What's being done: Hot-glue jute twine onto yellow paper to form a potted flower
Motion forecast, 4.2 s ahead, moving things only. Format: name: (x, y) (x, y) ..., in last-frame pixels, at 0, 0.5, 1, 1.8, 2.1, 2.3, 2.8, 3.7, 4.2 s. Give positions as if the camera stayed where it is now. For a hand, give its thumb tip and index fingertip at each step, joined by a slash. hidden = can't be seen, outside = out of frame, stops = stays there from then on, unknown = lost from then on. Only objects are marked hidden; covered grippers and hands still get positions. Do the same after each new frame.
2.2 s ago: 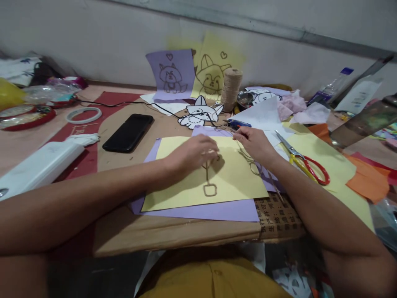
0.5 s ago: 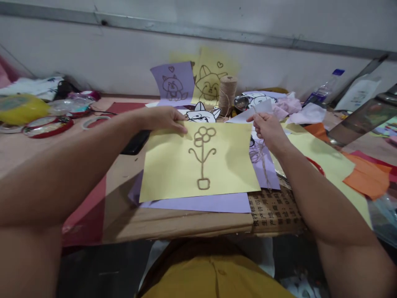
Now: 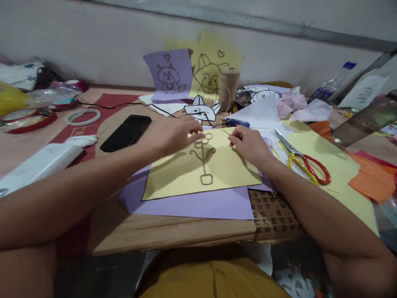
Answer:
yellow paper with twine flower: (202, 161) (185, 162) stops
jute twine strand: (228, 134) (222, 139) (224, 137) (225, 152) (234, 145) (232, 136) (229, 148) (223, 146) (212, 153)
left hand: (203, 136)/(201, 134) (219, 162)/(218, 164) (227, 142)/(229, 141) (224, 155)/(222, 160) (219, 129)/(223, 136) (217, 128)/(229, 135) (231, 148)/(230, 146) (224, 179)/(222, 179) (221, 151)/(219, 165)
right hand: (229, 137)/(231, 142) (221, 142)/(228, 141) (224, 137)/(222, 124) (222, 156)/(217, 126) (235, 123)/(237, 122) (227, 133)/(226, 129) (229, 147)/(226, 132) (231, 145)/(231, 149) (213, 164)/(221, 164)

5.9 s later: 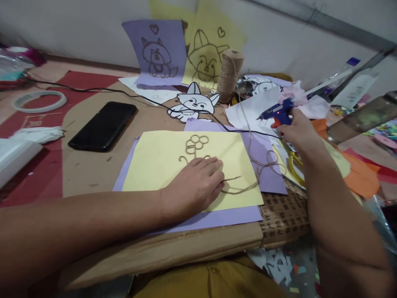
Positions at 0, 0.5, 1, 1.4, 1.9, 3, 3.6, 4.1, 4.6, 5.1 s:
blue hot glue gun: (279, 112) (255, 114) (238, 131) stops
right hand: (280, 128)/(283, 114) (257, 126)/(256, 123) (240, 142)/(240, 137) (239, 144)/(238, 136) (238, 143)/(237, 136) (239, 144)/(240, 141) (241, 144)/(242, 142) (240, 145)/(242, 142) (238, 144)/(240, 141) (240, 145)/(239, 137)

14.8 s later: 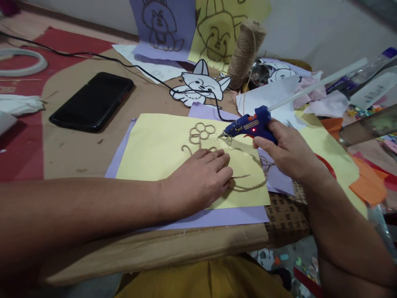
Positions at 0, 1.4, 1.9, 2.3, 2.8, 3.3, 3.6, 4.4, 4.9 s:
blue hot glue gun: (254, 124) (291, 98) (277, 113) (271, 119) stops
jute twine strand: (248, 189) (248, 189) (251, 194) (240, 162) (228, 137) (225, 139) (222, 136) stops
left hand: (229, 180)/(223, 179) (228, 179)/(225, 176) (242, 191)/(238, 193) (241, 153)/(229, 166) (213, 139)/(208, 144) (207, 139)/(213, 140) (207, 139)/(214, 140) (211, 135)/(214, 136) (210, 136)/(213, 138)
right hand: (255, 138)/(254, 136) (292, 101)/(294, 111) (277, 120)/(281, 121) (245, 145)/(243, 140) (238, 142)/(237, 145) (235, 148)/(236, 151) (235, 148)/(225, 139) (229, 147)/(222, 139) (230, 146)/(221, 137)

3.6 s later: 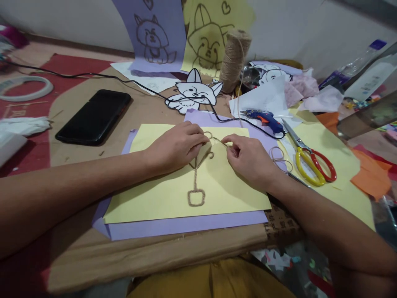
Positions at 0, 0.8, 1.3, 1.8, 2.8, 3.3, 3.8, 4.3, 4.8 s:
left hand: (202, 144)/(209, 144) (205, 140)/(210, 140) (204, 141)/(209, 142) (203, 141)/(209, 142) (207, 142)/(212, 141) (203, 140)/(208, 142) (204, 138)/(213, 139) (204, 141)/(214, 141) (200, 136)/(209, 138)

